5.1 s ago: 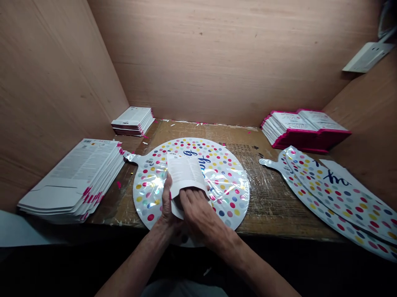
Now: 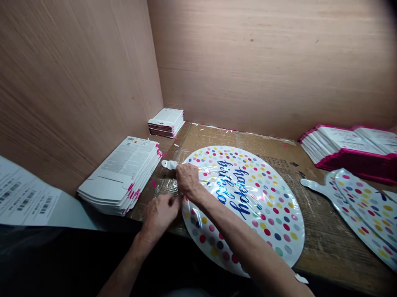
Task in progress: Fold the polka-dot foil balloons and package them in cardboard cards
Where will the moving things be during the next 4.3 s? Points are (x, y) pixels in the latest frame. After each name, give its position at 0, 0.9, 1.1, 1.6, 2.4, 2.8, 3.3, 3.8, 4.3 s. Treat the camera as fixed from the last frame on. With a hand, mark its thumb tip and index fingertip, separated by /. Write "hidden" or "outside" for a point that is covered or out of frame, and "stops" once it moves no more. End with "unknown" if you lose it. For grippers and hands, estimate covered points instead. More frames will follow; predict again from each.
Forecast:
polka-dot foil balloon: (239, 198) (239, 196) (237, 197) (238, 200) (260, 203) (297, 205) (257, 210) (249, 170) (246, 170)
left hand: (178, 194)/(174, 204) (182, 173)/(182, 175) (181, 168)/(180, 174) (177, 165)/(175, 168) (255, 257)/(235, 265) (291, 225)/(270, 249) (244, 208)/(240, 200) (223, 176)/(221, 178) (240, 174)/(233, 161)
right hand: (178, 173)/(177, 174) (187, 165)/(185, 167) (187, 167)/(185, 170) (216, 162)/(215, 165) (259, 194)/(257, 189) (293, 263)/(345, 240) (297, 232)/(280, 219) unknown

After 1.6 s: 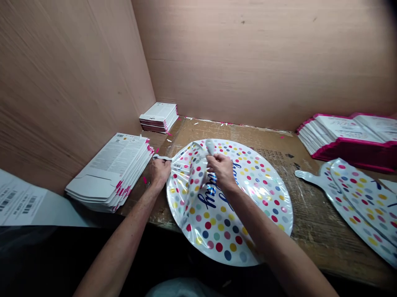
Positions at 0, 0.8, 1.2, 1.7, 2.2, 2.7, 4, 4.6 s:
polka-dot foil balloon: (228, 194) (253, 198) (290, 203) (249, 204) (242, 163) (240, 163) (224, 198) (220, 174)
left hand: (168, 161)/(167, 164) (243, 251)/(222, 258) (272, 220)/(250, 244) (233, 202)/(231, 194) (215, 171)/(213, 173) (233, 168)/(225, 155) (201, 192)/(199, 188) (195, 179)/(193, 178)
right hand: (206, 157)/(206, 160) (251, 188)/(249, 182) (276, 257)/(326, 235) (287, 224)/(270, 212) unknown

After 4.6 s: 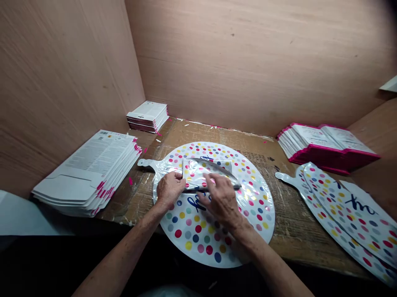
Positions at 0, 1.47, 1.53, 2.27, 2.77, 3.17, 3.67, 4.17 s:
polka-dot foil balloon: (208, 175) (205, 178) (205, 178) (195, 213) (216, 216) (222, 217) (225, 224) (201, 216)
white cardboard card sleeve: (87, 164) (87, 164) (87, 164) (87, 164) (90, 166) (117, 160) (188, 183) (187, 176)
left hand: (184, 180)/(182, 179) (193, 171)/(187, 170) (194, 171)/(187, 169) (175, 180)/(171, 181) (100, 183)/(105, 185) (131, 163)/(128, 168) (185, 192)/(183, 184) (179, 193)/(180, 196)
right hand: (200, 184)/(202, 171) (216, 172)/(221, 176) (212, 170)/(217, 169) (193, 191)/(197, 200) (214, 195)/(215, 202) (220, 194)/(218, 199) (223, 198)/(223, 204) (197, 196)/(201, 201)

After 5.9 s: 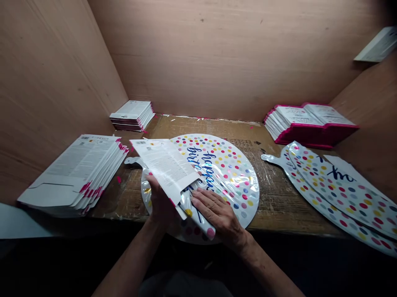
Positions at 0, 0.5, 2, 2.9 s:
white cardboard card sleeve: (166, 167) (185, 174) (215, 198) (215, 193)
left hand: (148, 171)/(188, 163) (170, 174)/(200, 176) (214, 205)/(217, 198) (205, 215)/(201, 215)
right hand: (205, 217)/(190, 200) (185, 202)/(180, 191) (230, 247)/(226, 230) (228, 232)/(229, 215)

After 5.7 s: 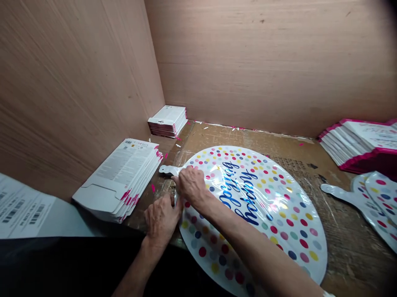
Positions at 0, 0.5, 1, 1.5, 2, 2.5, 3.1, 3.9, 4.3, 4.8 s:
polka-dot foil balloon: (245, 202) (246, 208) (245, 212) (269, 216) (295, 236) (273, 186) (259, 177) (271, 186) (240, 220) (228, 197)
left hand: (180, 198)/(173, 207) (175, 184)/(178, 186) (196, 186)/(189, 185) (245, 252)/(224, 263) (278, 232)/(248, 252) unknown
right hand: (182, 179)/(182, 183) (182, 172)/(183, 181) (252, 182)/(252, 193) (270, 199)/(269, 192) (308, 281)/(344, 272) (296, 192)/(289, 194) (292, 181)/(296, 192) (271, 218)/(269, 218) (264, 250)/(254, 222) (253, 208)/(251, 215)

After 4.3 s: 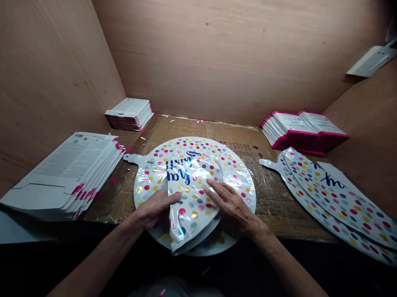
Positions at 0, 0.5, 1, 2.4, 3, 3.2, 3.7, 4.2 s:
polka-dot foil balloon: (194, 194) (187, 179) (189, 177) (194, 180) (198, 185) (188, 203) (200, 215) (216, 216)
white cardboard card sleeve: (62, 167) (62, 167) (62, 167) (62, 167) (62, 167) (62, 167) (71, 172) hidden
left hand: (187, 192)/(183, 200) (166, 196)/(170, 192) (162, 180)/(161, 179) (180, 178)/(175, 171) (190, 180)/(184, 165) (180, 178)/(177, 176) (89, 176)/(85, 181) unknown
right hand: (211, 213)/(203, 192) (207, 185)/(207, 191) (179, 192)/(176, 187) (209, 172)/(212, 180) (195, 175)/(197, 172) (186, 189)/(190, 185) (195, 194)/(204, 200) (211, 198)/(214, 203)

